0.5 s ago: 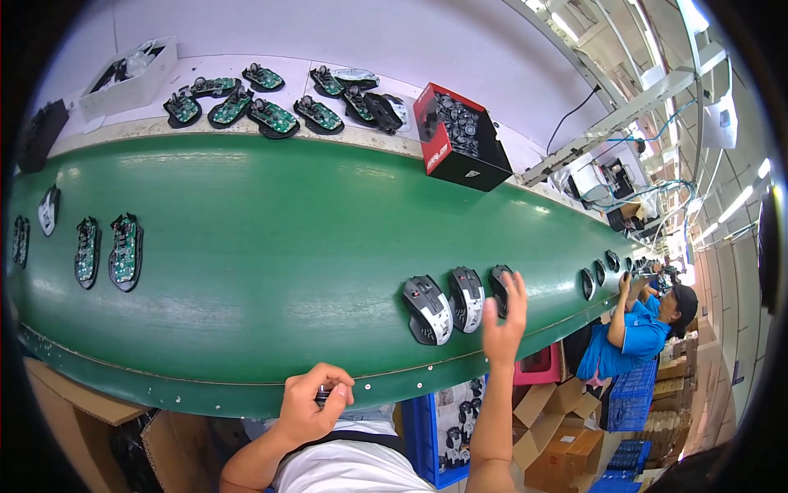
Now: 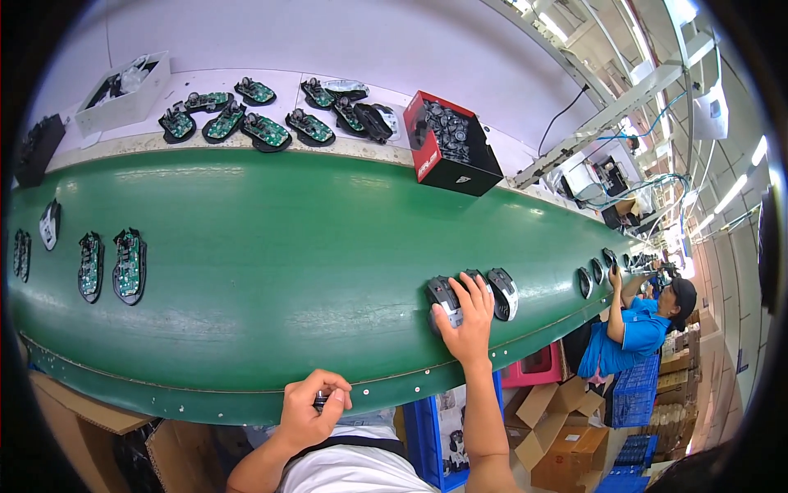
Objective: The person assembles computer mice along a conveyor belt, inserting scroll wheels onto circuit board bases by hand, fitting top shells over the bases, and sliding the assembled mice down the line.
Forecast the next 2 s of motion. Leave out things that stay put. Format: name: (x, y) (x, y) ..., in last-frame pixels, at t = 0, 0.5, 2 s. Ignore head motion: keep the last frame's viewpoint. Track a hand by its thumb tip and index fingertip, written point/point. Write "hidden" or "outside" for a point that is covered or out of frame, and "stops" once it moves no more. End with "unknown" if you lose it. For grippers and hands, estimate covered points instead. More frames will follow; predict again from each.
black and silver mouse: (477, 288) (476, 294) (487, 308)
black and silver mouse: (502, 293) (504, 287) (512, 317)
small black scroll wheels: (321, 399) (323, 400) (291, 357)
left hand: (340, 391)/(344, 389) (341, 389)/(345, 389) (279, 325)/(298, 322)
right hand: (438, 309)/(454, 282) (464, 308)/(493, 274) (330, 357)/(326, 346)

